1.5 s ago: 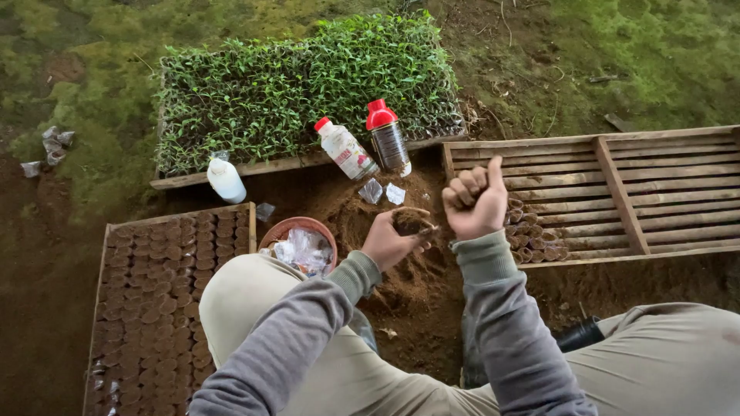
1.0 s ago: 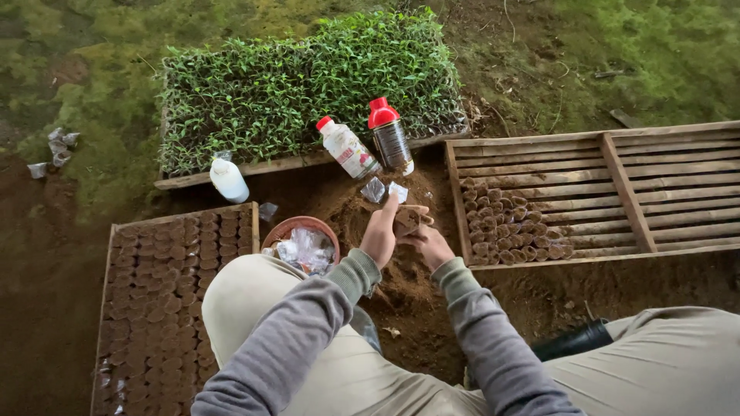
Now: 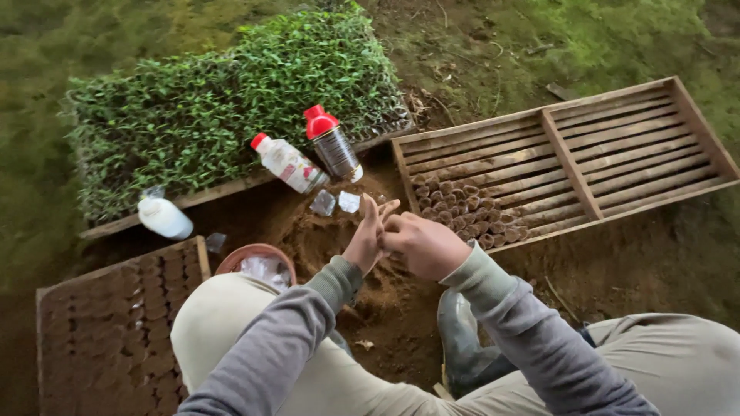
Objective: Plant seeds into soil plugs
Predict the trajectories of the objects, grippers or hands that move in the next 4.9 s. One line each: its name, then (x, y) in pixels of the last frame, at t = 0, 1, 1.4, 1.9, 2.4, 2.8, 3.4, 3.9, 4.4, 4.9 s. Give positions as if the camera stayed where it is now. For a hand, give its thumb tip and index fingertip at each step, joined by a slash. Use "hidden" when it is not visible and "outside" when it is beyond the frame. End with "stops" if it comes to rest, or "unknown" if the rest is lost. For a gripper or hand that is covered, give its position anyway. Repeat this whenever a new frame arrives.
soil-filled plastic plug bag: (385, 235) (446, 189) (459, 179) (461, 196) (468, 197) (468, 201) (450, 206) hidden hidden hidden
small whitish plastic plug bag: (349, 202) (349, 202) (349, 202) (349, 202) (349, 202) (349, 202) (349, 202) (346, 224) (334, 220) (313, 248)
left hand: (366, 199)/(397, 201) (416, 308)/(404, 280) (410, 305)/(399, 282) (413, 302)/(402, 279) (413, 302)/(401, 278) (409, 305)/(398, 280) (381, 270)/(366, 251) (337, 239)/(320, 228) (348, 219)/(346, 217) (341, 245)/(324, 217)
right hand: (389, 257)/(389, 246) (444, 207)/(446, 203) (459, 198)/(460, 195) (462, 216)/(461, 207) (465, 219)/(466, 205) (467, 221)/(470, 200) (375, 244)/(373, 231) (363, 228)/(362, 226) (362, 213)/(358, 212) (346, 219)/(347, 199)

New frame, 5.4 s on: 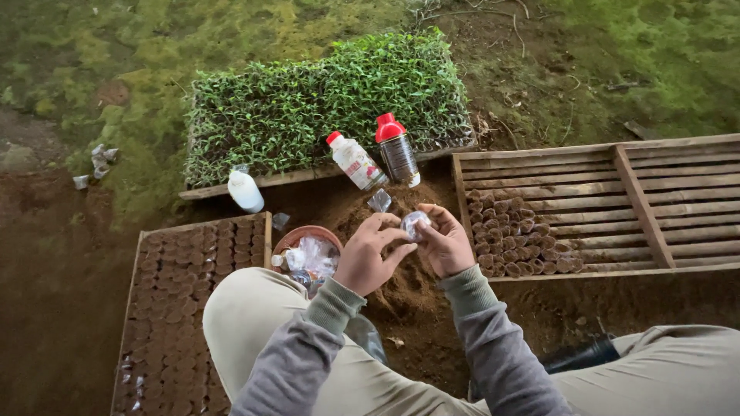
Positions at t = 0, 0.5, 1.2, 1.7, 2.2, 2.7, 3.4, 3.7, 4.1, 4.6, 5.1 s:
small whitish plastic plug bag: (414, 225) (423, 224) (416, 224) (389, 213) (389, 211) (386, 213) (384, 215) (389, 214) (395, 216) (401, 223) (406, 223)
left hand: (412, 244)/(408, 237) (421, 236)/(422, 235) (425, 258)/(418, 235) (398, 254)/(391, 225) (404, 252)/(395, 225) (403, 255)/(393, 227) (402, 257)/(392, 229) (402, 261)/(395, 227) (398, 264)/(400, 228) (401, 270)/(405, 233) (408, 269)/(412, 237)
right hand: (419, 220)/(421, 206) (431, 226)/(433, 217) (423, 227)/(425, 219) (425, 289)/(442, 287) (441, 332)/(443, 332) (414, 272)/(412, 262) (410, 284)/(411, 283) (390, 275)/(391, 249) (400, 277)/(406, 264) (438, 175)/(421, 195) (445, 174)/(423, 199)

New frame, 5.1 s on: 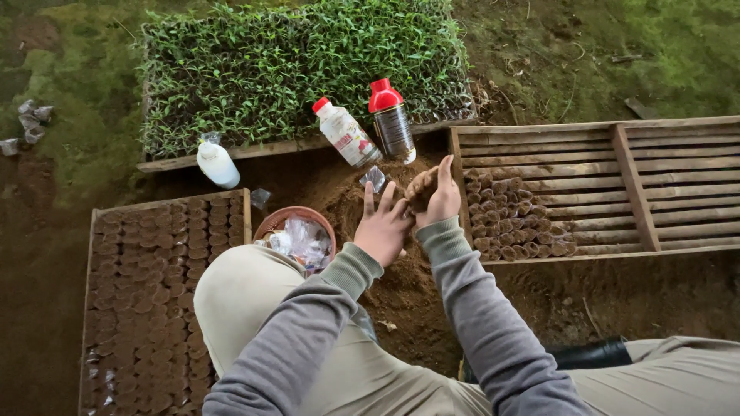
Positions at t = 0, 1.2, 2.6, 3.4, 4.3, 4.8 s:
small whitish plastic plug bag: (408, 208) (411, 211) (395, 209) (389, 201) (403, 210) (411, 216)
left hand: (406, 254)/(410, 221) (406, 237)/(413, 223) (417, 203)/(412, 196) (405, 196)/(399, 185) (428, 210)/(423, 195) (428, 223)/(423, 203)
right hand: (453, 155)/(426, 181) (420, 210)/(416, 196) (408, 211)/(411, 206) (389, 237)/(390, 233) (472, 161)/(453, 173) (463, 139)/(438, 175)

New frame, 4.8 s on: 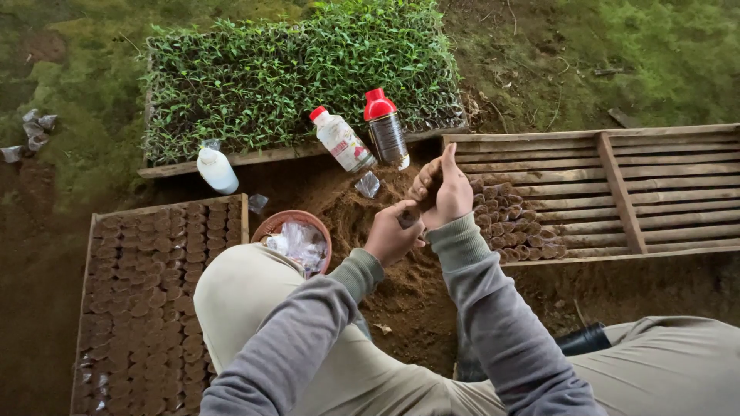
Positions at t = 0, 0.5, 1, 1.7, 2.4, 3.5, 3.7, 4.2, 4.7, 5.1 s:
small whitish plastic plug bag: (408, 217) (410, 217) (411, 218) (410, 218) (403, 212) (403, 223) (413, 225) (465, 231) (556, 245) (548, 238)
left hand: (425, 224)/(420, 206) (418, 226)/(418, 226) (427, 229)/(427, 216) (421, 229)/(421, 218) (426, 207)/(425, 211) (381, 190)/(421, 206) (395, 188)/(441, 211) (449, 203)/(439, 217) (461, 306)/(449, 279) (455, 303)/(442, 278)
right hand: (456, 142)/(433, 177) (454, 146)/(431, 184) (463, 148)/(440, 186) (457, 152)/(438, 185) (458, 163)/(431, 157) (409, 241)/(404, 234) (410, 244)/(415, 236) (457, 247)/(457, 231) (548, 243)/(555, 236) (542, 238)/(550, 234)

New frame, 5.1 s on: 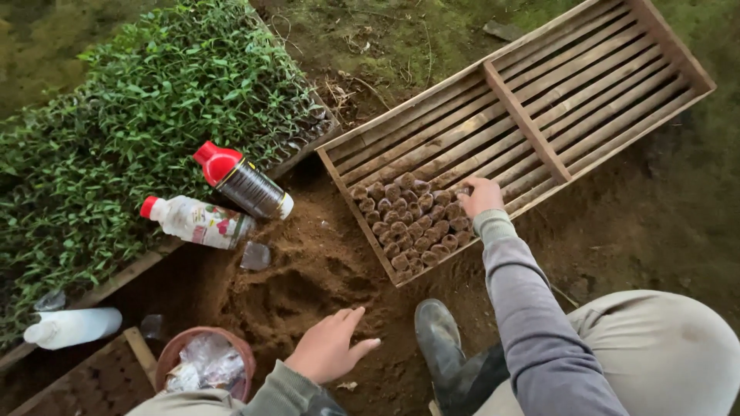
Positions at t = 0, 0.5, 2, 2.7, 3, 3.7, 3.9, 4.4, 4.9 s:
small clear plastic plug bag: (256, 255) (256, 255) (256, 255) (257, 245) (268, 253) (255, 302) (257, 308) (241, 324) (242, 345)
left hand: (379, 342)/(363, 308) (372, 334)/(358, 305) (317, 296)/(308, 264) (316, 300)/(318, 289) (320, 298)/(313, 288) (287, 272)/(277, 249) (288, 271)/(281, 255) (286, 286)/(265, 262) (266, 290)/(264, 286)
right hand: (458, 194)/(465, 184) (465, 187)/(461, 189) (355, 236)/(342, 222) (291, 238)/(280, 229) (298, 239)/(293, 233) (309, 252)/(311, 231) (306, 241)/(304, 223) (301, 248)/(303, 230) (294, 259)/(296, 238)

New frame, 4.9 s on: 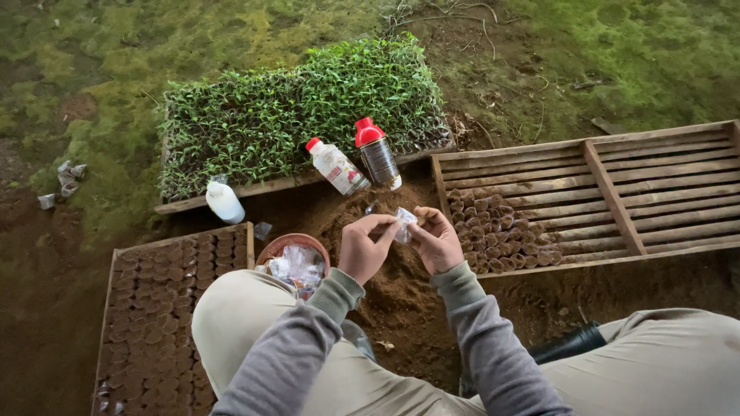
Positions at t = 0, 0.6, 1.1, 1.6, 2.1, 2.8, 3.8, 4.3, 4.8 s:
small clear plastic plug bag: (404, 224) (414, 220) (413, 217) (408, 214) (384, 203) (370, 203) (366, 208) (372, 213) (406, 224)
left hand: (398, 224)/(397, 221) (419, 247)/(412, 230) (418, 248)/(414, 227) (417, 258)/(410, 230) (398, 251)/(388, 220) (387, 256)/(377, 224) (388, 258)/(374, 228) (388, 263)/(381, 229) (414, 276)/(413, 239)
right hand: (411, 224)/(417, 210) (423, 214)/(426, 207) (424, 217)/(425, 209) (418, 221)/(419, 214) (415, 247)/(419, 240) (412, 244)/(415, 237) (395, 263)/(401, 253) (391, 287)/(392, 278) (444, 194)/(431, 206)

